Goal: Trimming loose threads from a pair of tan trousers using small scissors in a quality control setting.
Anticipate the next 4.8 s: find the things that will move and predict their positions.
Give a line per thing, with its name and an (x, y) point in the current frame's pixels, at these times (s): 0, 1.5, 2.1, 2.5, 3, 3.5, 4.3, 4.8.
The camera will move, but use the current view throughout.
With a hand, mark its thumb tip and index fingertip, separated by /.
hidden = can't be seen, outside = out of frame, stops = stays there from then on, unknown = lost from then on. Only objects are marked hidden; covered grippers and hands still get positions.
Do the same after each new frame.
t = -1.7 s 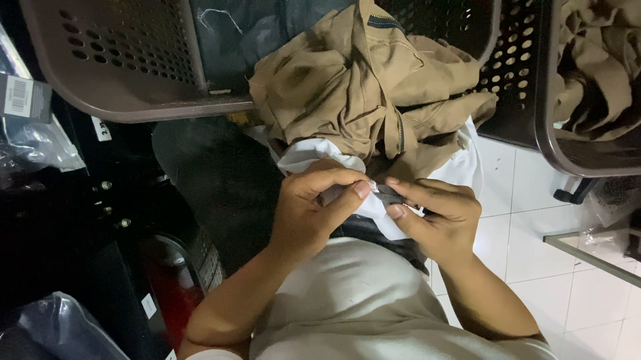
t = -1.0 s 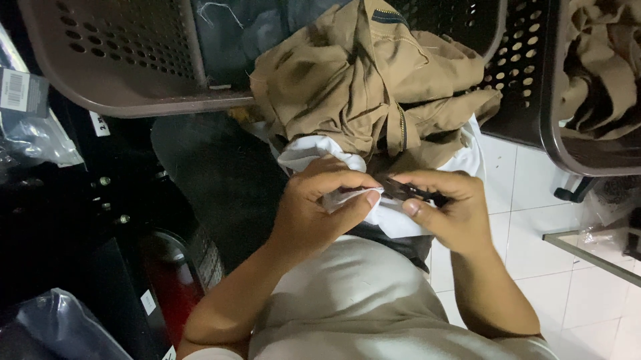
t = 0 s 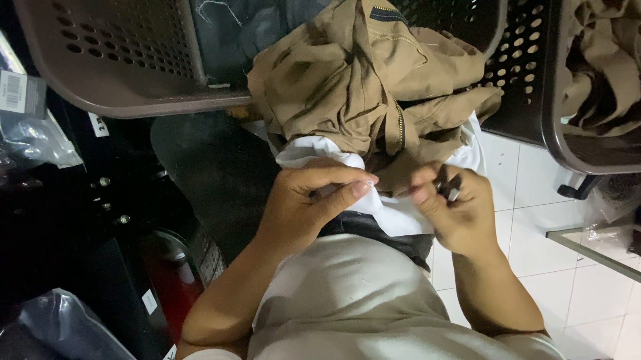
small black thread snips: (448, 189) hidden (439, 202) (434, 203) (464, 198) (431, 221) (409, 219) (410, 224)
left hand: (362, 190)/(370, 185) (342, 192)/(363, 191) (392, 262)/(351, 264) (362, 205)/(369, 213) (369, 203)/(369, 206) (362, 207)/(362, 207) (354, 205)/(351, 208) (349, 210)/(348, 211)
right hand: (412, 191)/(415, 189) (401, 207)/(400, 214) (396, 195)/(406, 214) (398, 185)/(409, 220) (439, 183)/(423, 204) (372, 203)/(388, 197) (368, 200)/(370, 197) (363, 202)/(369, 201)

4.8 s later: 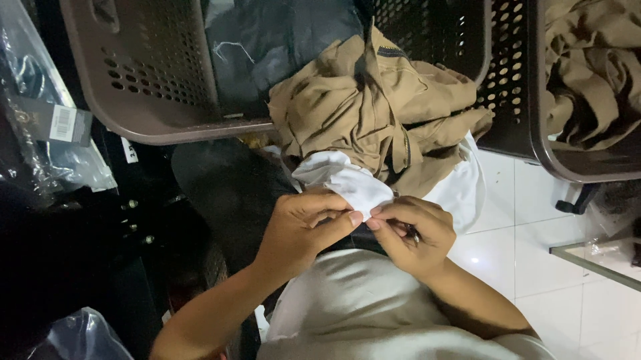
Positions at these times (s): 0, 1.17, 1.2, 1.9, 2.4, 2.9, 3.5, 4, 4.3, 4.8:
tan trousers with white pocket lining: (374, 138) (383, 132) (382, 133) (387, 133) (384, 133) (380, 134) stops
small black thread snips: (413, 234) (456, 239) (457, 242) (474, 244) (467, 240) (464, 232) (456, 224) (436, 222) (423, 216) (419, 215)
left hand: (357, 222)/(357, 224) (398, 218)/(396, 211) (397, 219)/(394, 212) (404, 219)/(402, 217) (401, 214)/(402, 217) (402, 211)/(401, 218) (404, 213)/(399, 214) (392, 207)/(390, 206) stops
right hand: (370, 215)/(375, 214) (405, 210)/(415, 203) (402, 211)/(415, 203) (435, 213)/(431, 213) (429, 207)/(427, 214) (421, 208)/(421, 209) (419, 203)/(420, 205) (419, 224)/(426, 198) (416, 218)/(422, 199) (413, 215)/(418, 202)

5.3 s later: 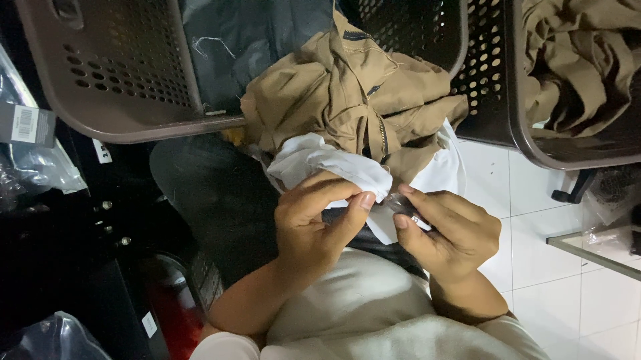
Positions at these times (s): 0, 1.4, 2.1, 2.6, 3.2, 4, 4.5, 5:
small black thread snips: (404, 206) (402, 204) (403, 200) (415, 208) (406, 245) (384, 218) (375, 212) (382, 216)
left hand: (373, 198)/(368, 197) (375, 196)/(376, 199) (378, 195)/(376, 201) (388, 207)/(386, 210) (345, 219)/(344, 222) (355, 218)/(351, 210) (355, 218)/(347, 227) (355, 221)/(350, 213)
right hand: (399, 207)/(407, 191) (398, 199)/(407, 182) (403, 198)/(405, 186) (389, 189)/(398, 187) (394, 212)/(386, 221) (391, 219)/(394, 210) (384, 211)/(382, 206) (381, 215)/(388, 201)

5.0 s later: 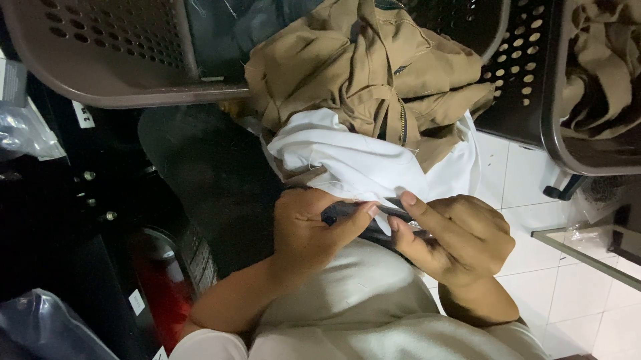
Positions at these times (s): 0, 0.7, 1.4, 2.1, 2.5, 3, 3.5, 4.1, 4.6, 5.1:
small black thread snips: (400, 209) (398, 211) (390, 205) (424, 216) (494, 214) (459, 181) (499, 196) (515, 226) (448, 287) (460, 263)
left hand: (369, 213)/(363, 203) (370, 212)/(363, 206) (372, 211)/(366, 201) (384, 211)/(373, 202) (373, 209)/(365, 198) (385, 206)/(375, 196) (343, 189)/(351, 210) (359, 207)/(330, 237) (355, 206)/(325, 241) (341, 208)/(356, 212)
right hand: (398, 209)/(407, 194) (398, 210)/(407, 197) (400, 203)/(399, 197) (397, 197)/(402, 197) (520, 222)/(451, 213) (412, 179)/(449, 181) (431, 179)/(475, 205) (448, 179)/(498, 191) (400, 217)/(433, 237) (422, 244)/(459, 263)

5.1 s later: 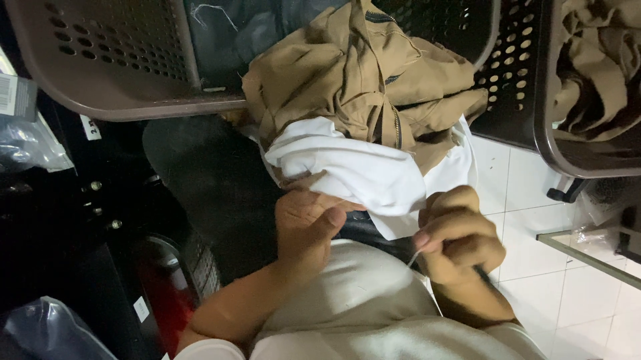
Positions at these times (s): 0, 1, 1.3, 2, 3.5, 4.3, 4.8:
small black thread snips: (451, 262) (472, 219) (441, 195) (437, 182) (425, 214) (423, 176) (477, 165)
left hand: (335, 212)/(350, 215) (361, 207)/(327, 167) (363, 207)/(329, 172) (368, 205)/(321, 161) (341, 178)/(276, 127) (344, 184)/(328, 156) (360, 214)/(349, 191)
right hand: (414, 244)/(452, 263) (431, 228)/(459, 229) (378, 211)/(427, 212) (377, 194)/(424, 205) (377, 202)/(416, 229) (363, 180)/(408, 197) (426, 157)/(458, 180)

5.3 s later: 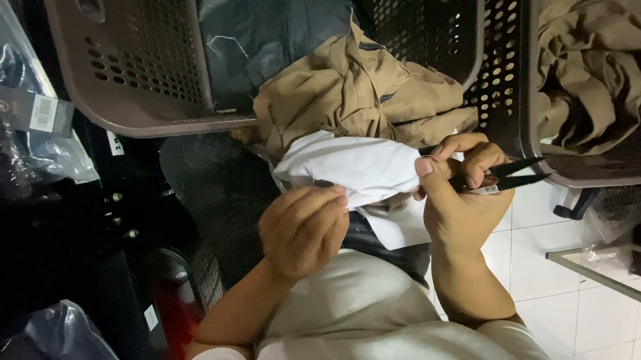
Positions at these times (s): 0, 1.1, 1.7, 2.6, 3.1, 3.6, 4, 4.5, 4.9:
small black thread snips: (496, 179) (451, 179) (441, 183) (442, 205) (401, 215) (396, 204) (393, 203) (426, 193) (425, 186)
left hand: (345, 206)/(348, 203) (354, 183)/(357, 179) (338, 176)/(346, 184) (365, 226)/(347, 211) (373, 213)/(345, 208) (372, 201)/(357, 200) (375, 201)/(358, 206) (373, 194)/(357, 189) (321, 162)/(307, 149)
right hand: (426, 155)/(468, 184) (395, 173)/(434, 203) (391, 177)/(432, 203) (376, 200)/(430, 217) (383, 224)/(399, 198) (401, 212)/(414, 190) (399, 210)/(409, 187) (388, 204)/(392, 163) (391, 188)/(395, 187)

